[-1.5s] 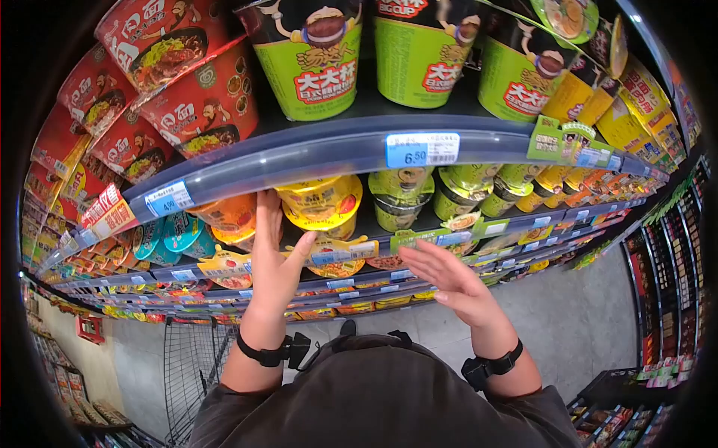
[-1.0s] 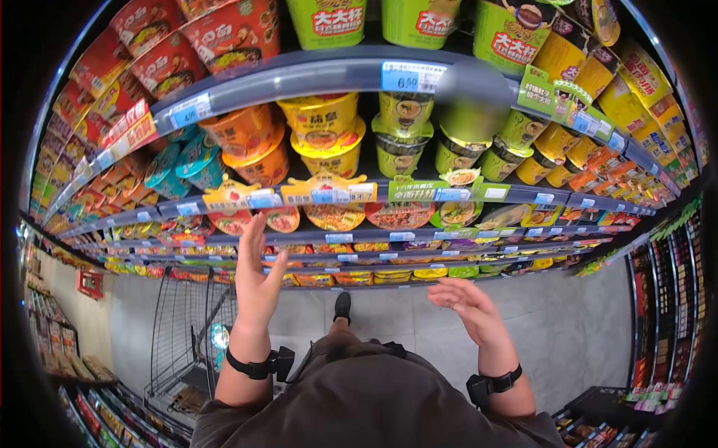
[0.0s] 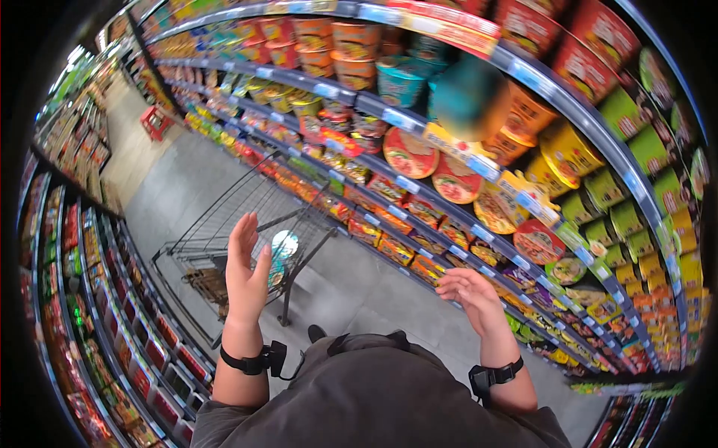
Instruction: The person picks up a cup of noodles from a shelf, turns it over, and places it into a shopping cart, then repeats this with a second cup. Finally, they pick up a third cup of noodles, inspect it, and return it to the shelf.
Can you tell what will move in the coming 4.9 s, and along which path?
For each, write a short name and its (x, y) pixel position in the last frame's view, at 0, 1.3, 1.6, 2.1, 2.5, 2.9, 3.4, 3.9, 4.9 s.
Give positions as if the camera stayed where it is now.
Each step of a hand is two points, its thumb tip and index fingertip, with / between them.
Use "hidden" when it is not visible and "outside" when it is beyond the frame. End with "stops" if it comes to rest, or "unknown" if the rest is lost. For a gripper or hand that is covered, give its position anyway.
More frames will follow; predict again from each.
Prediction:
teal noodle cup: (285, 244) (285, 244) (285, 244) (285, 244) (285, 242) (269, 235) (214, 227) (190, 239) (364, 200)
left hand: (267, 247)/(249, 215) (160, 278)/(150, 268) (185, 255)/(177, 249) (260, 245)/(262, 248) (277, 249)/(279, 252) (255, 237)/(256, 237) (191, 235)/(192, 224) (179, 273)/(159, 226) (353, 240)/(329, 154)
right hand: (461, 290)/(448, 271) (234, 239)/(230, 235) (246, 206)/(243, 207) (281, 221)/(284, 226) (282, 231)/(287, 237) (277, 227)/(280, 232) (232, 214)/(235, 222) (220, 215)/(222, 227) (423, 224)/(409, 217)

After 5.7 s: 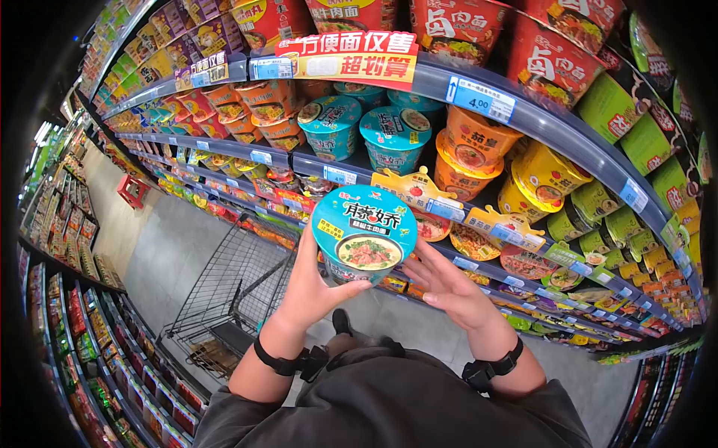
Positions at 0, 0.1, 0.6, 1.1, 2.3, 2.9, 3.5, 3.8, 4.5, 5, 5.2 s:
teal noodle cup: (362, 235) (354, 216) (318, 118) (312, 114) (316, 113) (322, 98) stops
left hand: (366, 286)/(323, 214) (357, 269)/(314, 199) (321, 151)/(296, 103) (303, 124)/(299, 97) (328, 112)/(316, 87) (322, 117)/(307, 86) (269, 224)/(258, 197) (233, 299)/(224, 281) (166, 380)/(156, 369) (162, 410)/(155, 402) (164, 404)/(157, 396)

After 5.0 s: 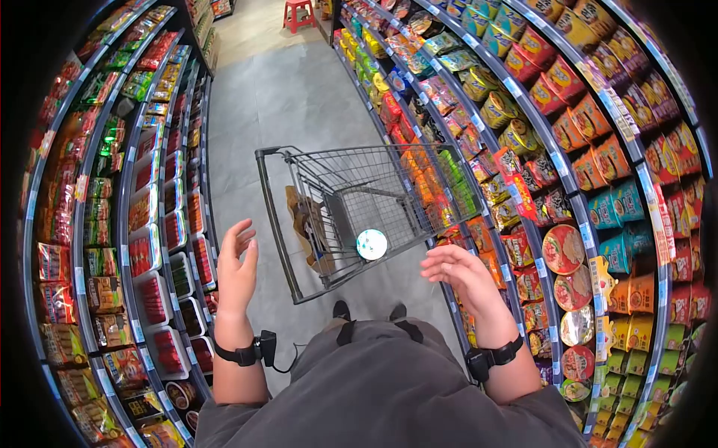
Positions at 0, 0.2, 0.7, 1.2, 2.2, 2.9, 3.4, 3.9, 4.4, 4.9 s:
teal noodle cup: (371, 244) (371, 244) (371, 244) (371, 244) (378, 226) (365, 179) (364, 196) (438, 225) (548, 281) (593, 314)
left hand: (253, 242)/(248, 222) (255, 234)/(250, 215) (303, 204)/(301, 189) (361, 210)/(359, 206) (370, 213)/(366, 213) (337, 171)/(335, 157) (362, 235)/(332, 162) (431, 257)/(412, 172) (544, 300)/(542, 230) (589, 316)/(594, 283)
right hand: (446, 266)/(430, 254) (434, 249)/(419, 240) (417, 201)/(407, 201) (395, 217)/(390, 220) (386, 231)/(386, 238) (389, 172)/(390, 184) (416, 196)/(401, 206) (499, 272)/(469, 249) (556, 326)/(552, 293) (592, 358)/(595, 329)

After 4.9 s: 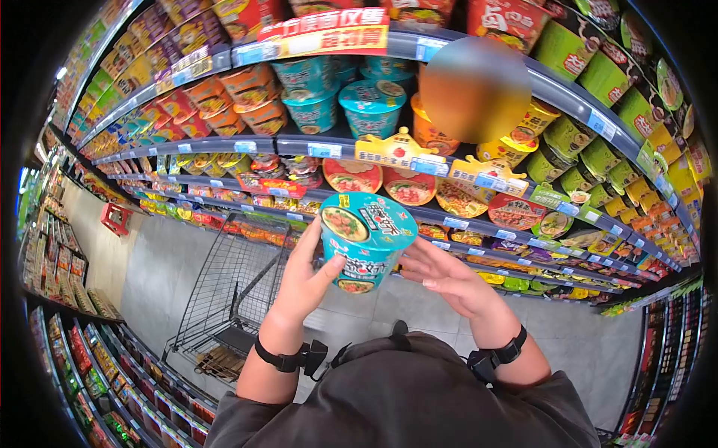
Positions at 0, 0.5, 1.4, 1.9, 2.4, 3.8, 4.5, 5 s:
teal noodle cup: (365, 240) (405, 181) (366, 96) (370, 99) (369, 81) stops
metal shopping cart: (230, 302) (230, 302) (230, 302) (230, 302) (230, 302) (247, 308) (270, 318) (263, 324)
left hand: (345, 261)/(327, 213) (403, 234)/(363, 170) (370, 112)/(343, 76) (375, 103)/(355, 77) (354, 119)/(333, 86) (195, 386)/(185, 386) (218, 397)/(198, 399) (205, 395)/(188, 400)
right hand: (426, 283)/(408, 233) (476, 229)/(448, 182) (407, 120)/(407, 84) (407, 124)/(406, 89) (475, 185)/(455, 149) (255, 283)/(251, 285) (279, 270)/(285, 271) (258, 250)/(269, 255)

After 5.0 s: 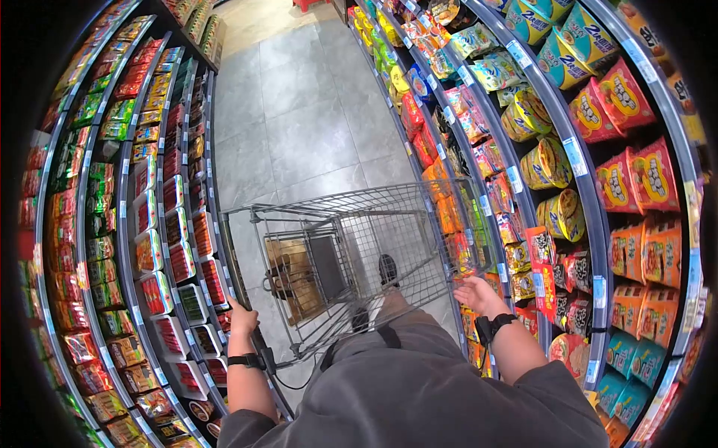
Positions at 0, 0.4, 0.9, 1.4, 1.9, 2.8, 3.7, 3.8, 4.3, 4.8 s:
metal shopping cart: (353, 260) (348, 229) (310, 179) (291, 132) (295, 70) (280, 17) outside outside outside outside
left hand: (252, 315)/(223, 294) (237, 290)/(210, 274) (219, 230)/(209, 222) (213, 181)/(207, 176) (214, 129)/(209, 127) (219, 58)/(215, 60) (231, 21)/(225, 24) (231, 18)/(225, 20) (235, 7)/(231, 11) (237, 1)/(235, 4)
right hand: (465, 278)/(459, 282) (455, 258)/(446, 271) (432, 211)/(423, 227) (422, 163)/(420, 175) (397, 96)/(396, 100) (353, 25)/(354, 28) outside outside outside outside

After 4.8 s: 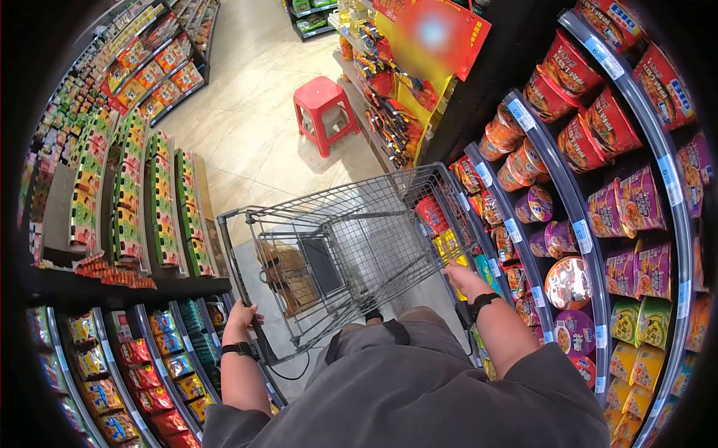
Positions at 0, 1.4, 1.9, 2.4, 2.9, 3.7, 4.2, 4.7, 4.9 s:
purple and yellow noodle cup: (639, 202) (639, 202) (639, 202) (639, 202) (611, 208) (556, 273) (446, 311) (349, 300) (349, 295)
left hand: (255, 306)/(251, 303) (269, 309)/(249, 303) (461, 271)/(454, 241) (613, 211)/(622, 181) (629, 197)/(631, 164) (546, 310)/(566, 273) (414, 348)/(428, 317) (312, 326)/(314, 298) (317, 309)/(319, 292)
right hand: (441, 271)/(447, 260) (539, 342)/(533, 329) (598, 371)/(602, 338) (629, 329)/(650, 281) (636, 270)/(659, 237) (600, 351)/(602, 300) (500, 360)/(485, 319) (373, 333)/(366, 308) (364, 313)/(361, 295)

